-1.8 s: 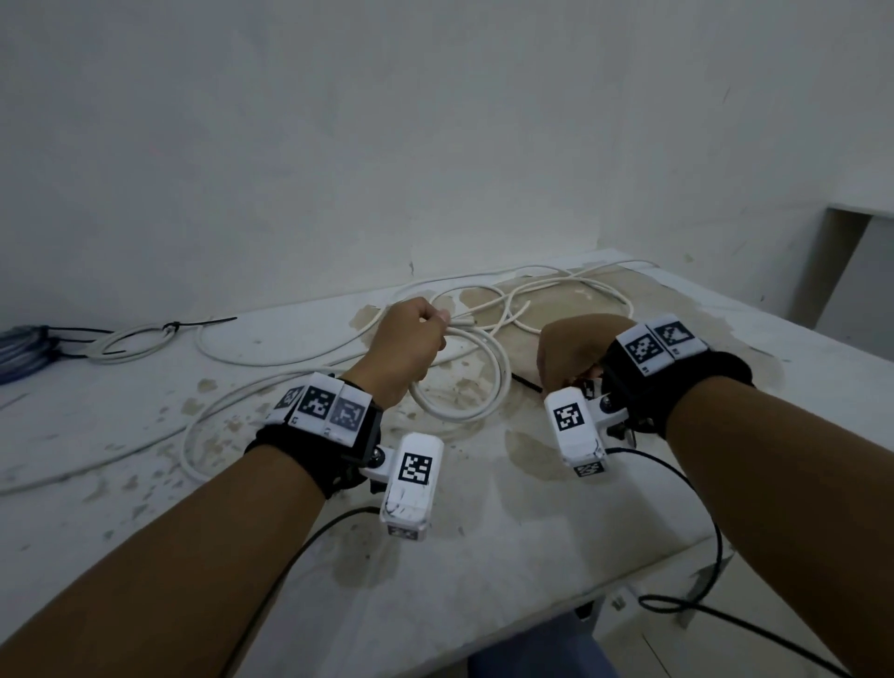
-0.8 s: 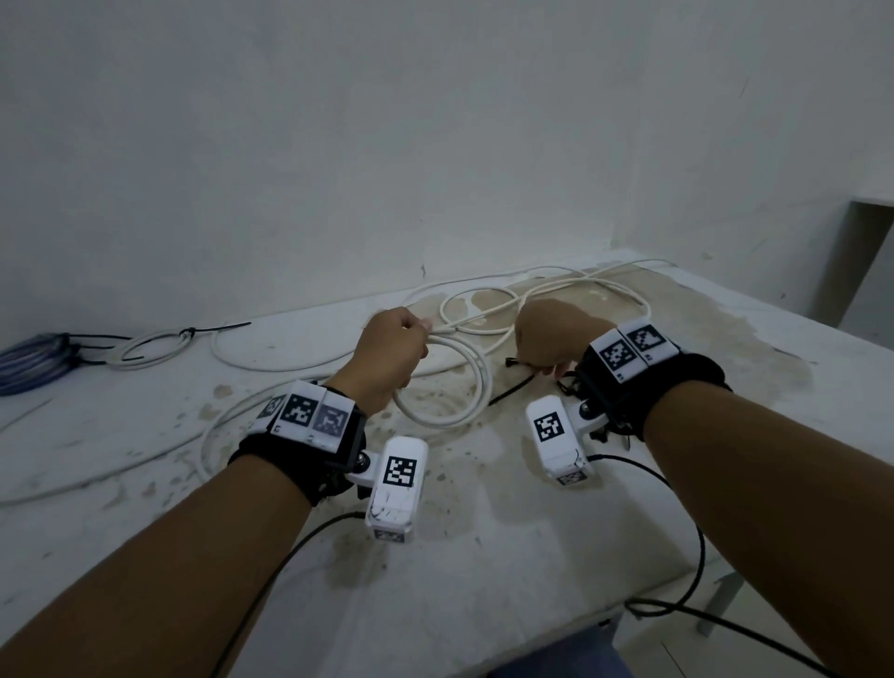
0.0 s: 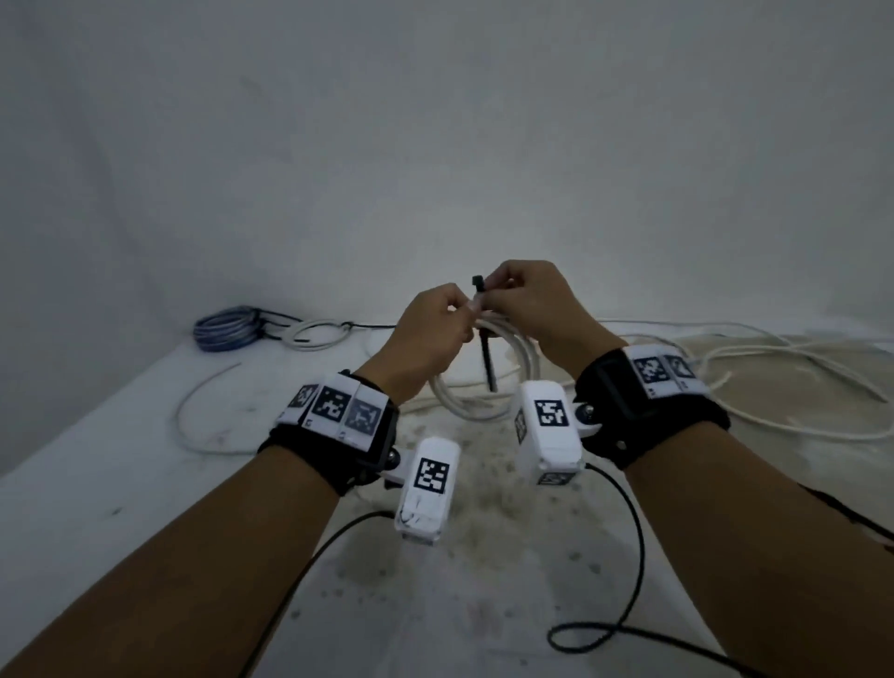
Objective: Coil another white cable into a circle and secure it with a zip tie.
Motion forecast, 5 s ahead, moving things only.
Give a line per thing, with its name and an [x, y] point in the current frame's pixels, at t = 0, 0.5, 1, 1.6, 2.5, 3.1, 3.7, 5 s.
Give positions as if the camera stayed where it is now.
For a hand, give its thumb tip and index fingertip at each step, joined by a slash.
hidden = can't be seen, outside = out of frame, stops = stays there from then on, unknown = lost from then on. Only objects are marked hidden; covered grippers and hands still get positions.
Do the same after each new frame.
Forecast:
coiled white cable: [485, 369] [488, 345] [485, 331] [444, 320] [457, 326] [450, 329] [455, 332] [456, 341]
black zip tie: [483, 335] [481, 296] [480, 278] [440, 289] [465, 282] [457, 295] [459, 290] [465, 294]
left hand: [478, 296]/[473, 321] [480, 279]/[481, 296] [469, 264]/[489, 280] [429, 259]/[448, 271] [444, 262]/[462, 276] [437, 269]/[456, 281] [444, 272]/[465, 289] [452, 275]/[459, 303]
right hand: [481, 305]/[488, 301] [486, 292]/[480, 297] [481, 267]/[489, 265] [448, 299]/[440, 288] [469, 235]/[460, 248] [470, 265]/[456, 270] [467, 262]/[460, 271] [471, 266]/[466, 273]

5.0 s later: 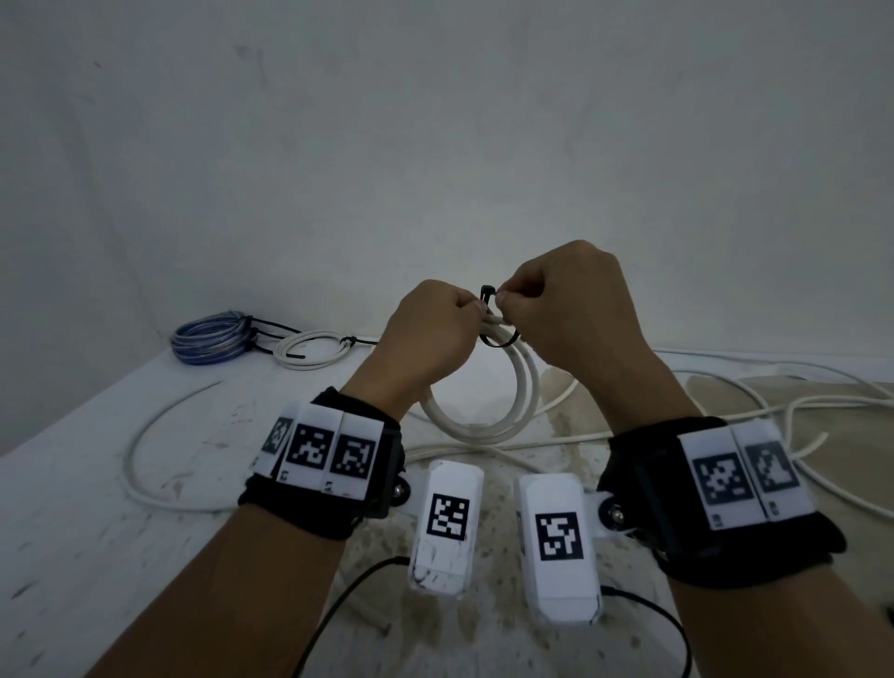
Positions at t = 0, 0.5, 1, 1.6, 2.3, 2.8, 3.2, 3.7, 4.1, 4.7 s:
coiled white cable: [479, 382] [485, 392] [474, 376] [485, 382] [500, 388] [507, 390] [522, 385] [519, 378] [528, 383] [514, 379]
black zip tie: [494, 323] [509, 327] [489, 306] [505, 308] [520, 307] [523, 302] [540, 296] [537, 285] [548, 284] [531, 265]
left hand: [478, 296]/[486, 332] [494, 308]/[501, 343] [480, 286]/[488, 326] [493, 293]/[498, 332] [513, 300]/[520, 338] [513, 298]/[514, 337] [523, 289]/[539, 310] [519, 281]/[531, 301] [530, 284]/[534, 289] [516, 279]/[522, 309]
right hand: [505, 287]/[497, 296] [511, 286]/[515, 291] [486, 287]/[493, 291] [505, 265]/[503, 301] [526, 275]/[536, 300] [523, 272]/[535, 301] [538, 270]/[548, 284] [532, 264]/[534, 295] [539, 268]/[542, 287] [524, 261]/[531, 274]

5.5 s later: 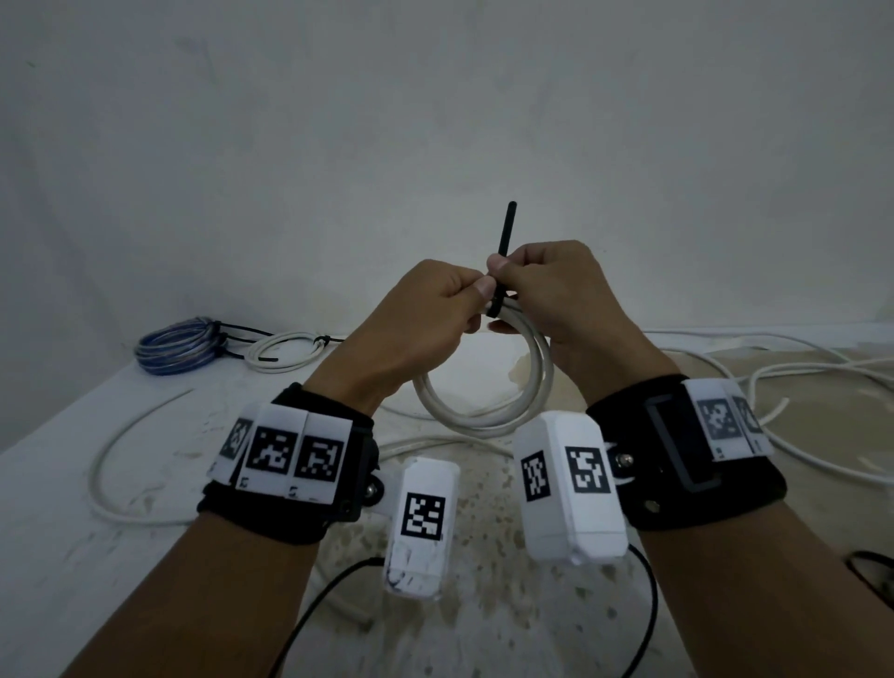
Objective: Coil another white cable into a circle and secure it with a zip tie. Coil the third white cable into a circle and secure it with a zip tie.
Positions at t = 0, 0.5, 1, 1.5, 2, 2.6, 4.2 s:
coiled white cable: [483, 370] [488, 370] [495, 366] [489, 388] [452, 361] [363, 299] [272, 344]
black zip tie: [501, 263] [509, 255] [515, 251] [517, 276] [452, 231] [360, 242] [291, 334]
left hand: [484, 274]/[483, 319] [509, 276]/[511, 315] [512, 278]/[518, 316] [512, 302]/[507, 346] [449, 261]/[440, 276] [275, 242]/[277, 277] [259, 483]/[231, 444]
right hand: [488, 256]/[491, 286] [490, 256]/[494, 288] [495, 256]/[496, 284] [495, 285]/[501, 311] [461, 245]/[456, 266] [417, 225]/[383, 256] [332, 349]/[348, 338]

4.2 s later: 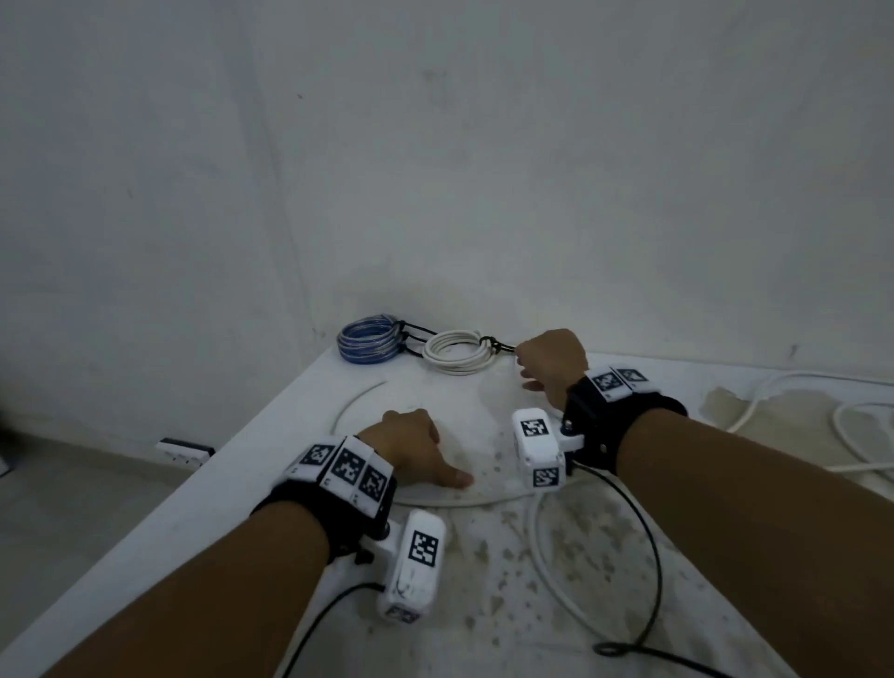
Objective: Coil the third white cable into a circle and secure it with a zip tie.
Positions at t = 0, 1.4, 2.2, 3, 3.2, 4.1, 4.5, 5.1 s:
black zip tie: [500, 345] [807, 439] stops
long white cable: [538, 548] [710, 426] [741, 452] outside [834, 483] [794, 373] [752, 330] [744, 375]
left hand: [472, 481]/[432, 437] [578, 368]/[557, 393] [640, 353]/[656, 352] outside [857, 434]/[795, 359] [646, 285]/[687, 301] [558, 238]/[584, 255] [576, 267]/[569, 277]
right hand: [518, 360]/[527, 350] [882, 485]/[890, 484] [867, 442]/[877, 428] outside outside [869, 444]/[882, 459] [874, 396]/outside outside

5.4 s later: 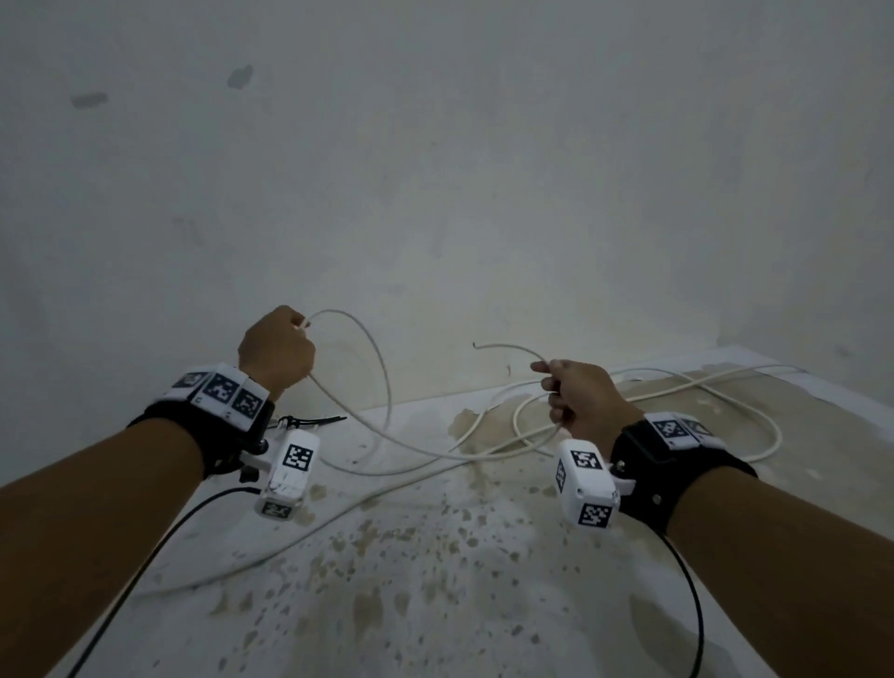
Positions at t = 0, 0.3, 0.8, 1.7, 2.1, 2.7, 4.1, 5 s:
long white cable: [398, 440] [427, 454] [411, 468] [411, 428] [407, 430] [418, 431] [408, 424] [419, 423]
left hand: [302, 339]/[305, 328] [400, 385]/[383, 402] [348, 431]/[361, 417] [383, 380]/[397, 387] [397, 363]/[413, 367] [404, 386]/[418, 395] [399, 356]/[404, 391] [407, 361]/[413, 382]
right hand: [556, 364]/[533, 373] [565, 354]/[554, 369] [477, 423]/[456, 424] [453, 359]/[438, 377] [426, 364]/[421, 381] [436, 370]/[434, 369] [400, 377]/[412, 382] [418, 376]/[420, 401]

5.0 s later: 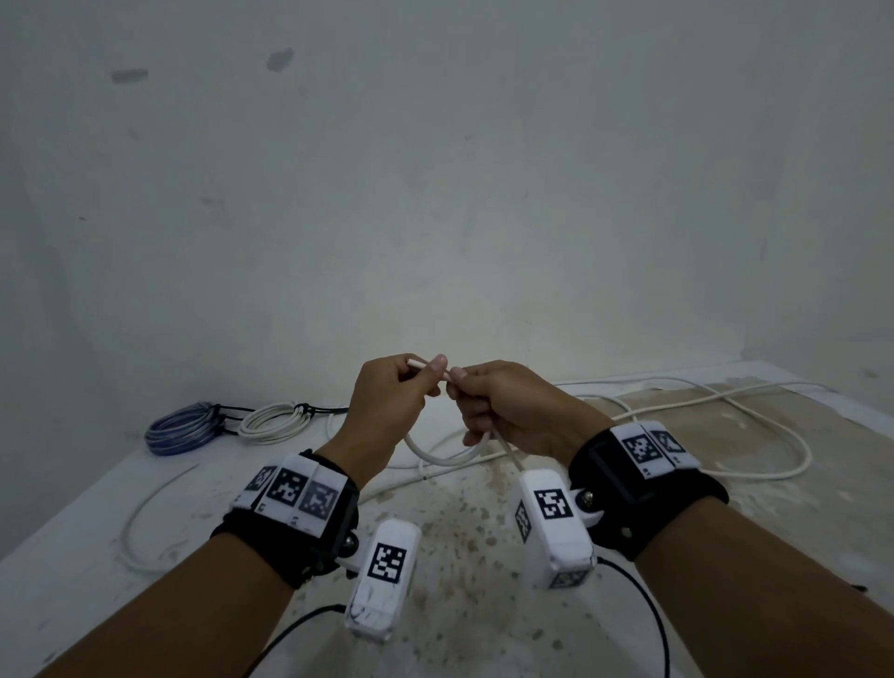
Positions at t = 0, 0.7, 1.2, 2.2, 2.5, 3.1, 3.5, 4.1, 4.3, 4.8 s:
long white cable: [447, 418] [494, 312] [507, 340] [431, 382] [432, 389] [437, 395] [428, 377] [436, 377] [437, 387] [484, 338]
left hand: [439, 355]/[443, 377] [464, 363]/[501, 381] [454, 334]/[476, 341] [410, 335]/[434, 335] [415, 346]/[441, 345] [440, 331]/[450, 347] [425, 306]/[437, 326] [412, 307]/[432, 324] [419, 320]/[437, 339] [463, 385]/[462, 443]
right hand: [449, 371]/[450, 396] [536, 287]/[523, 304] [550, 307]/[536, 327] [448, 350]/[447, 371] [451, 353]/[450, 373] [449, 353]/[440, 374] [471, 308]/[484, 324] [455, 338]/[427, 360] [453, 343]/[432, 365] [537, 304]/[517, 331]

